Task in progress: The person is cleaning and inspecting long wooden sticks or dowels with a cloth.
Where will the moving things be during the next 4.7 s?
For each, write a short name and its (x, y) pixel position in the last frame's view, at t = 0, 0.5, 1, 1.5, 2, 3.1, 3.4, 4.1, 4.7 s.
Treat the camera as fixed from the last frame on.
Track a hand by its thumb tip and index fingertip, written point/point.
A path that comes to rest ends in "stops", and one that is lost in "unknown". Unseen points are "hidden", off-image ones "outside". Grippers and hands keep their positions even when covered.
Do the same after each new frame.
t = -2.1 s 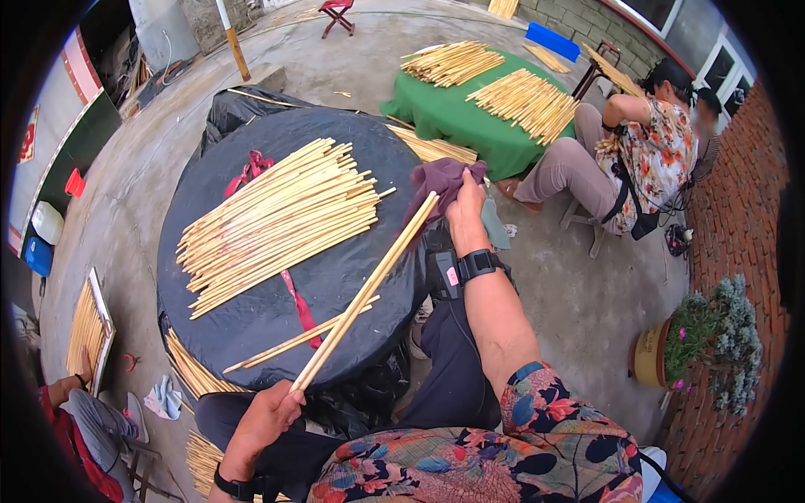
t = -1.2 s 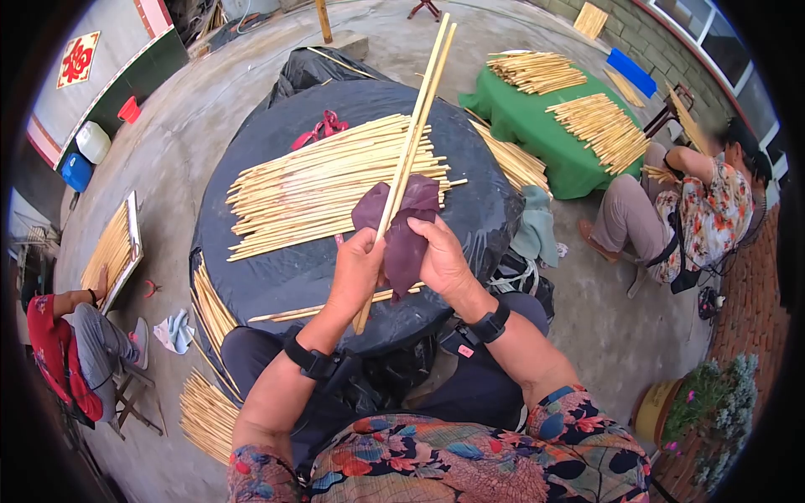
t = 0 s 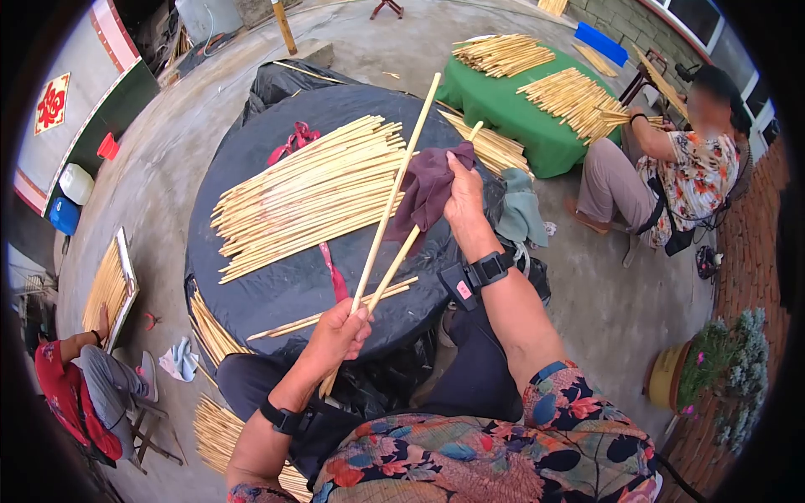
purple cloth: (428, 189) (481, 166) (378, 231) (430, 197) (460, 184) (366, 256) (370, 290) (421, 253) (365, 297)
pair of long pale sticks: (392, 245) (332, 230) (373, 212) (391, 248) (342, 241) (322, 290) (350, 318) (316, 359) (304, 285)
left hand: (364, 306)/(370, 315) (288, 341)/(293, 337) (351, 262)/(344, 226) (352, 308)/(354, 269) (284, 346)/(284, 323) (292, 319)/(287, 291) (304, 358)/(290, 356) (255, 431)/(243, 429) (305, 342)/(321, 342)
right hand: (448, 150)/(448, 150) (514, 143)/(503, 137) (388, 207)/(375, 197) (447, 164)/(446, 162) (494, 153)/(483, 149) (329, 286)/(323, 279) (346, 324)/(332, 321) (437, 245)/(419, 238) (406, 245)/(369, 235)

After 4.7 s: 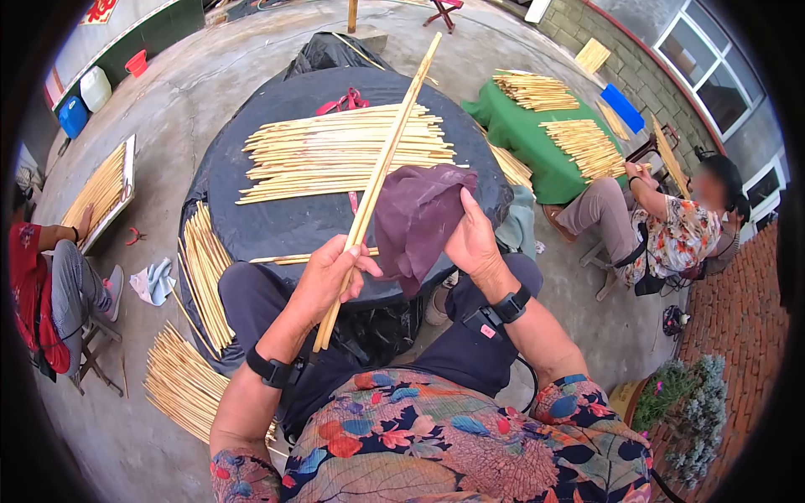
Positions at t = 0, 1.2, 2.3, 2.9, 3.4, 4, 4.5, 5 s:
purple cloth: (416, 220) (389, 232) (448, 189) (437, 192) (393, 209) (390, 200) (465, 177) (426, 192)
pair of long pale sticks: (374, 191) (388, 197) (410, 223) (350, 196) (400, 191) (387, 190) (383, 238) (350, 200)
left hand: (355, 243)/(367, 250) (378, 243)/(379, 255) (387, 271)/(387, 281) (345, 273)/(339, 276) (397, 228)/(395, 238) (392, 222)/(391, 231) (360, 289)/(360, 296) (351, 237)/(349, 243)
right hand: (467, 183)/(435, 172) (409, 214)/(398, 200) (464, 159)/(461, 156) (458, 160)/(447, 157) (405, 189)/(399, 180) (400, 172)/(395, 168) (487, 151)/(481, 150) (462, 155)/(444, 152)

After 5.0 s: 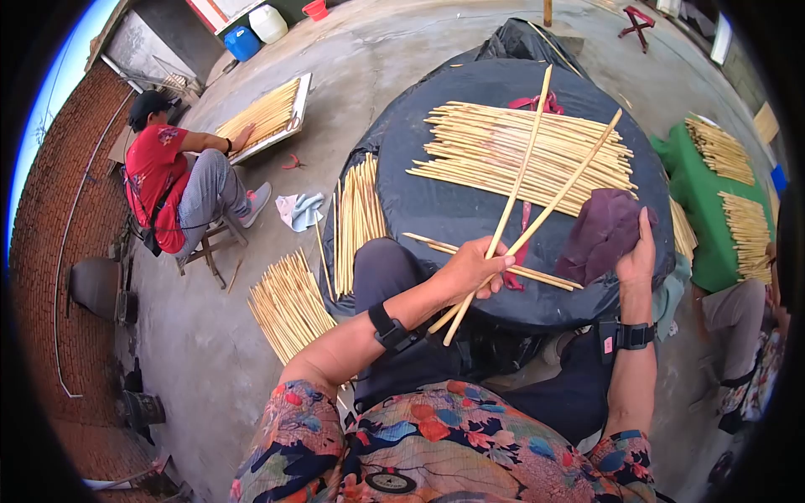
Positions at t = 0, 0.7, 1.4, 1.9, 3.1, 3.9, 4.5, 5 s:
purple cloth: (600, 234) (563, 241) (659, 237) (556, 242) (586, 228) (616, 219) (634, 232) (637, 240)
pair of long pale sticks: (526, 220) (566, 223) (464, 237) (556, 221) (538, 225) (570, 282) (461, 200) (506, 219)
left hand: (513, 258)/(508, 263) (554, 256)/(553, 266) (430, 292)/(434, 303) (542, 257)/(539, 262) (507, 273)/(510, 292) (518, 314)/(508, 335) (478, 208)/(484, 216) (543, 226)/(541, 232)
right hand: (645, 209)/(630, 198) (586, 207)/(575, 200) (691, 221)/(681, 213) (591, 218)/(572, 206) (623, 202)/(606, 190) (650, 191)/(641, 189) (676, 205)/(667, 200) (664, 210)/(656, 201)

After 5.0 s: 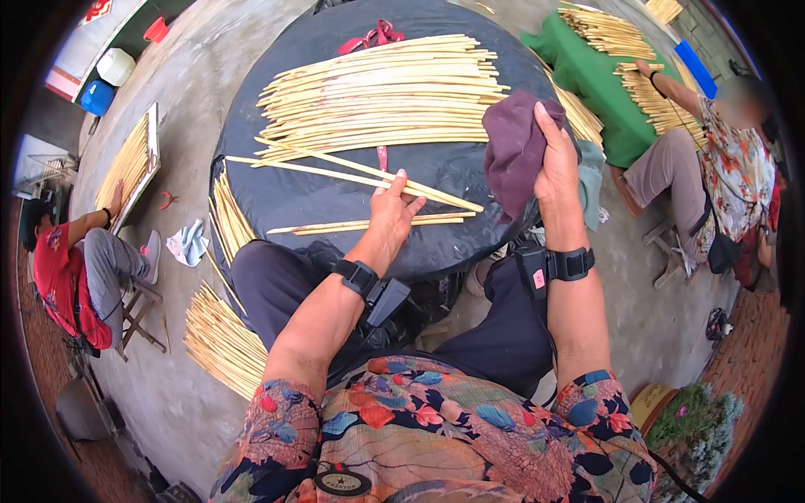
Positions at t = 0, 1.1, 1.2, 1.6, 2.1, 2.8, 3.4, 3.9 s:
purple cloth: (513, 148) (500, 149) (499, 146) (494, 147) (488, 148) (441, 149) (529, 141) (547, 147)
pair of long pale sticks: (358, 176) (381, 213) (381, 215) (382, 223) stops
pair of long pale sticks: hidden hidden hidden (363, 148) (357, 161) (469, 125) (490, 184) (410, 139)
left hand: (401, 168)/(402, 174) (364, 209)/(372, 199) (358, 209)/(368, 205) (341, 172)/(343, 158) (333, 163)/(333, 160) (427, 156)/(425, 173) (435, 237)/(428, 250) (321, 229)/(326, 235)
right hand: (539, 105)/(526, 97) (523, 102)/(512, 98) (523, 102)/(510, 97) unknown

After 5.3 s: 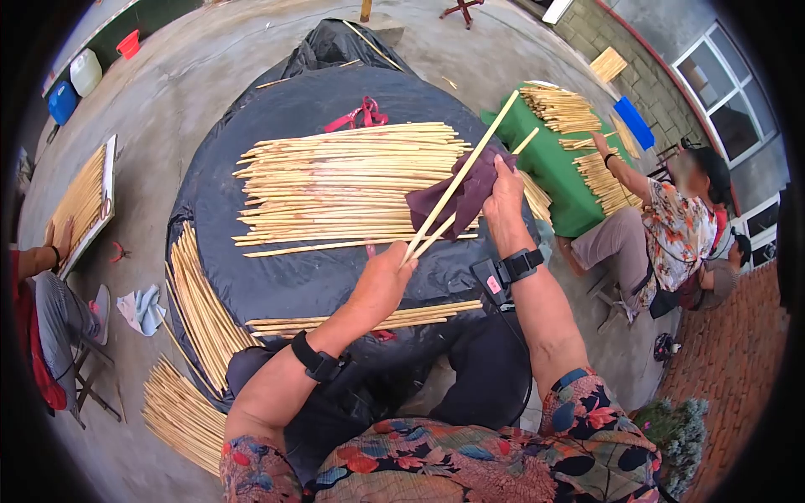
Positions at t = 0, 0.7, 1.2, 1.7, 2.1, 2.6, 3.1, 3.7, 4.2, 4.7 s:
purple cloth: (455, 199) (524, 171) (380, 194) (551, 111) (425, 173) (406, 159) (424, 247) (560, 242) (558, 239) (403, 242)
pair of long pale sticks: (434, 226) (390, 203) (400, 211) (414, 241) (417, 236) (404, 91) (370, 250) (395, 251) (376, 179) (397, 187)
left hand: (415, 260)/(407, 257) (364, 242)/(372, 251) (391, 236)/(399, 252) (394, 264)/(398, 279) (411, 251)/(411, 261) (364, 233)/(344, 206) (374, 267)/(376, 261) (336, 264)/(330, 259) (341, 231)/(341, 243) (379, 247)/(386, 253)
right hand: (496, 151)/(494, 147) (556, 142)/(541, 135) (415, 138)/(396, 146) (574, 96)/(562, 92) (463, 112)/(444, 115) (395, 131)/(393, 113) (416, 248)/(393, 235) (575, 234)/(569, 219) (582, 201)/(575, 195) (439, 198)/(416, 191)

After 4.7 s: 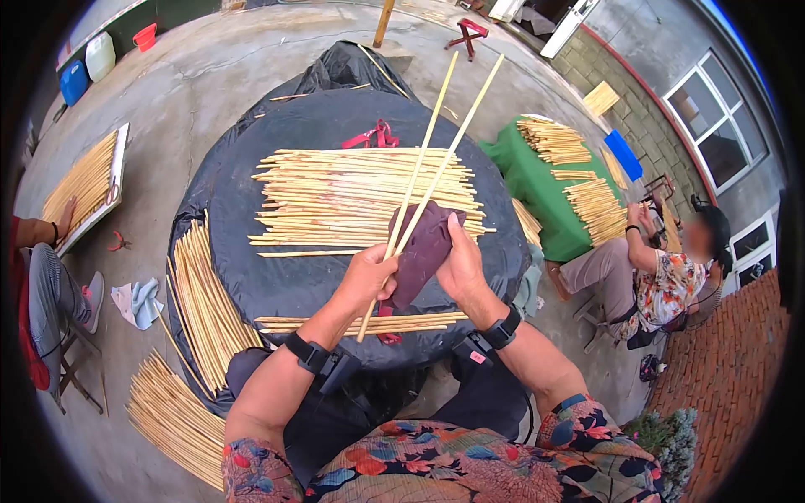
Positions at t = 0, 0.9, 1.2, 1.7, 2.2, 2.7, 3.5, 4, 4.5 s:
purple cloth: (421, 249) (411, 236) (515, 195) (555, 222) (438, 240) (598, 225) (456, 267) (575, 243) (541, 267)
pair of long pale sticks: (418, 201) (436, 222) (452, 252) (438, 216) (445, 229) (453, 255) (479, 240) (438, 258) (380, 295)
left hand: (401, 252)/(406, 258) (409, 269)/(407, 272) (404, 291)/(395, 292) (389, 269)/(397, 257) (404, 282)/(415, 253) (376, 284)/(384, 269) (436, 289)/(435, 298) (360, 286)/(349, 288) (313, 299)/(312, 293)
right hand: (455, 212)/(435, 206) (440, 205)/(439, 199) (550, 171)/(547, 167) (590, 204)/(580, 197) (451, 208)/(447, 201) (627, 205)/(622, 204) (484, 234)/(477, 228) (609, 223)/(605, 220) (579, 236)/(572, 233)

